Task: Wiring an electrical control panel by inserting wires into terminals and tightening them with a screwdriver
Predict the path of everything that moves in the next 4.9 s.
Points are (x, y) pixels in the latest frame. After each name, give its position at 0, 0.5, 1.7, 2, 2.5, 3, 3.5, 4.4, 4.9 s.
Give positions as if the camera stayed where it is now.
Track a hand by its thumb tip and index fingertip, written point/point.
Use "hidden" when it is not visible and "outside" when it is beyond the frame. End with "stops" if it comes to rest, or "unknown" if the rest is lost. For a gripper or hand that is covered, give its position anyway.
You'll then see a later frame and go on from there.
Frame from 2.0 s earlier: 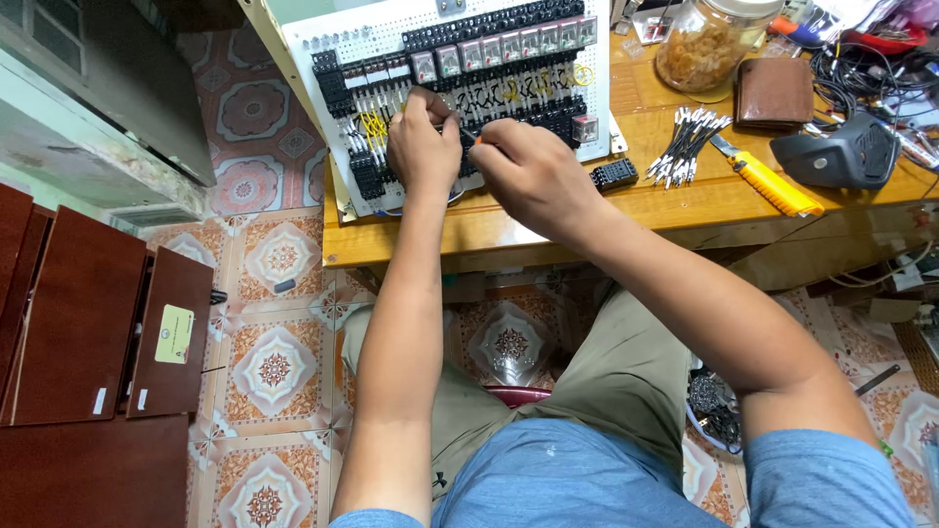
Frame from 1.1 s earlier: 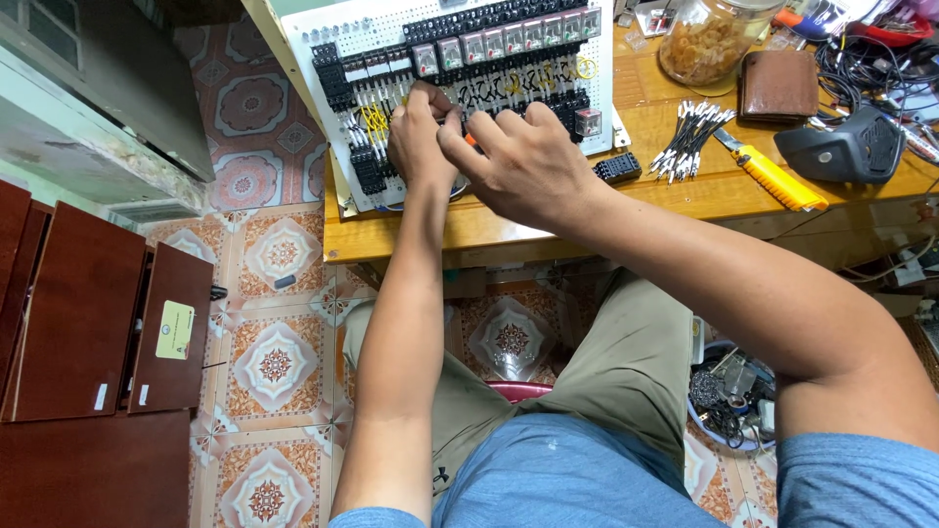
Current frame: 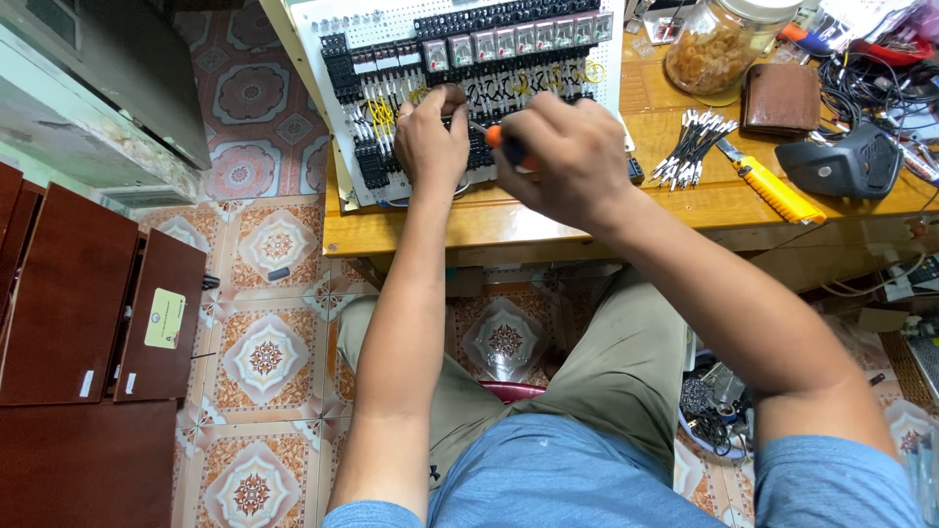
orange and blue screwdriver: (496, 136) (580, 190) (568, 212) stops
right hand: (497, 143)/(512, 136) (602, 181)/(615, 179) (586, 205)/(593, 199) stops

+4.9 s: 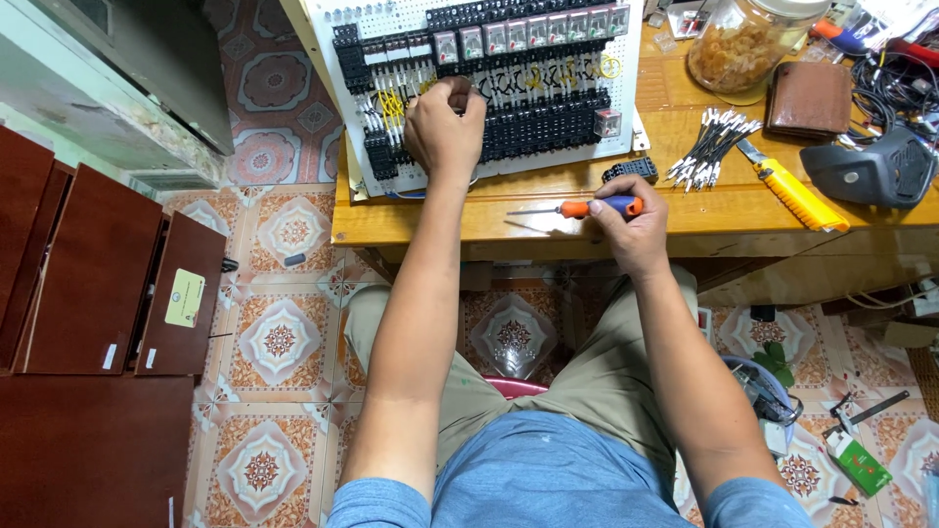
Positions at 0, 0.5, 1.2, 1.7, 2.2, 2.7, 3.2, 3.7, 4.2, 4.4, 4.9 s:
orange and blue screwdriver: (574, 210) (582, 131) (502, 79) hidden hidden hidden hidden hidden hidden hidden hidden
right hand: (594, 203)/(601, 198) (603, 134)/(620, 128) (503, 88)/(518, 71) (454, 77)/(474, 74) (473, 80)/(470, 58) (485, 80)/(484, 60) (490, 87)/(483, 69) (489, 87)/(482, 73) (468, 86)/(487, 71) stops

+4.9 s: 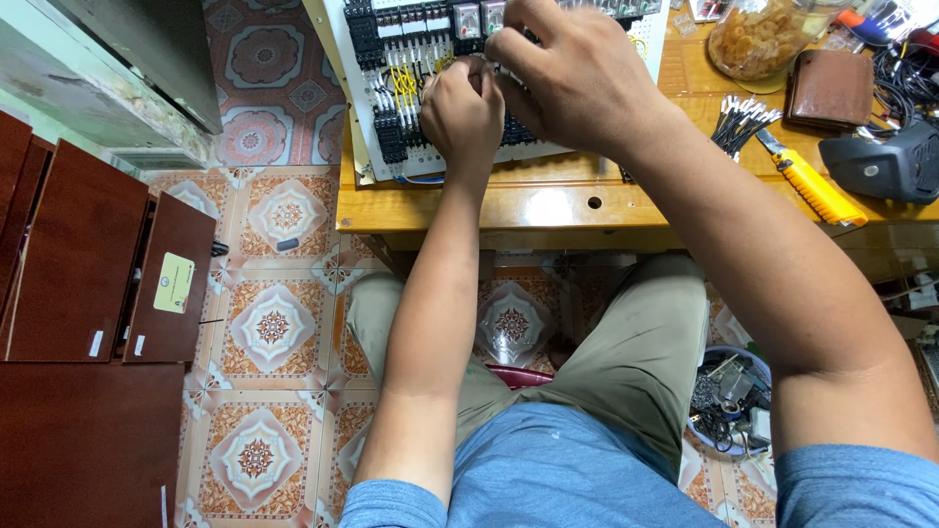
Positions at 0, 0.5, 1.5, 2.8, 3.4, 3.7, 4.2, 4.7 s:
orange and blue screwdriver: hidden hidden (507, 53) hidden hidden hidden (607, 140) (578, 193)
right hand: (496, 70)/(514, 53) (525, 89)/(507, 57) (499, 76)/(494, 65) (499, 62)/(486, 19) (499, 57)/(479, 15) (497, 54)/(506, 45) (637, 125)/(643, 122) (601, 179)/(607, 171)

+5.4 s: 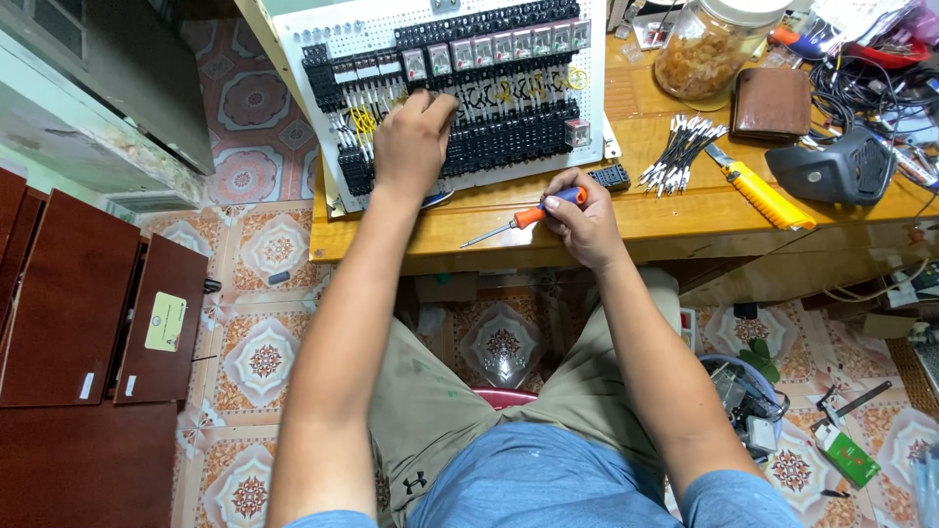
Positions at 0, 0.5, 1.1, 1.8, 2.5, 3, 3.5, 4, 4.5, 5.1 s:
left hand: (454, 109)/(454, 107) (425, 108)/(447, 103) (426, 108)/(440, 113) (423, 99)/(434, 107) (425, 88)/(431, 108) (443, 103)/(435, 96) (443, 114)/(434, 100) (440, 120)/(441, 112) (441, 110)/(434, 103) (443, 106)/(441, 103)

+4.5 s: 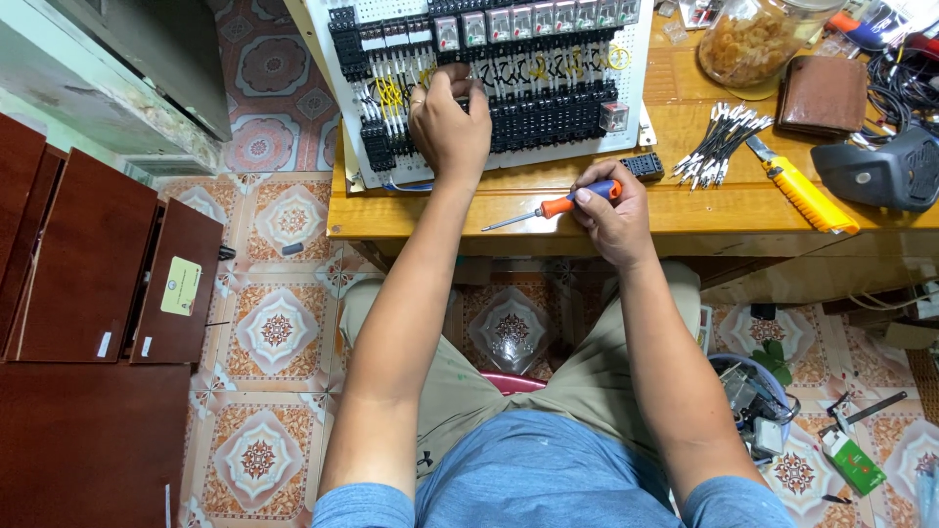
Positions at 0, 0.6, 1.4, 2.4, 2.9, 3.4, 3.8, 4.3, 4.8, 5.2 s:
orange and blue screwdriver: (556, 207) (555, 208) (609, 195) (705, 149) (753, 126) (600, 256) (611, 228) (607, 258) (603, 251) (606, 246)
short black wire with white ends: hidden hidden hidden hidden hidden (582, 257) (563, 231) (548, 246) (555, 258) (550, 240)
left hand: (471, 86)/(464, 78) (474, 81)/(472, 78) (517, 81)/(515, 68) (495, 192)/(493, 199) (502, 195)/(496, 200) (570, 270)/(580, 261) (558, 273)/(571, 257) (552, 259)/(554, 249) (555, 265)/(555, 266) (535, 248)/(546, 247)
right hand: (579, 192)/(586, 184) (578, 193)/(584, 185) (637, 180)/(644, 171) (758, 142)/(756, 128) (762, 130)/(765, 129) (612, 257)/(608, 247) (582, 230)/(577, 223) (569, 261)/(562, 252) (562, 248)/(564, 256) (557, 233)/(557, 235)

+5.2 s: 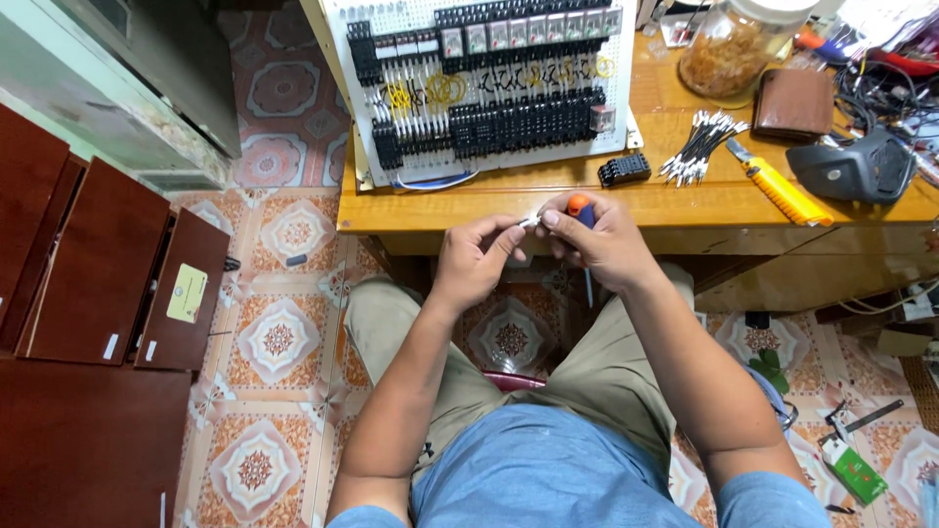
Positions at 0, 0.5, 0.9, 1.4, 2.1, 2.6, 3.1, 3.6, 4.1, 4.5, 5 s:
orange and blue screwdriver: (584, 223) (576, 234) (584, 233) (589, 241) (569, 230) (555, 246) (553, 249) (565, 236) (586, 192) (604, 182) (603, 186)
short black wire with white ends: (534, 220) (533, 230) (539, 232) (541, 237) (526, 216) (510, 206) (514, 217) (519, 224) (473, 165) (456, 79) (462, 84)
left hand: (521, 227)/(531, 227) (519, 238)/(528, 246) (526, 242)/(533, 236) (526, 244)/(535, 251) (513, 222)/(523, 218) (504, 215)/(508, 215) (508, 223)/(514, 219) (514, 233)/(510, 224) (476, 167)/(473, 162) (458, 85)/(452, 82) (464, 88)/(455, 84)
right hand: (540, 211)/(541, 215) (542, 229)/(542, 225) (543, 232)/(544, 240) (546, 233)/(547, 231) (532, 228)/(539, 221) (520, 241)/(521, 239) (524, 241)/(522, 240) (529, 228)/(529, 230) (559, 173)/(556, 171) (578, 165)/(582, 162) (578, 171)/(582, 168)

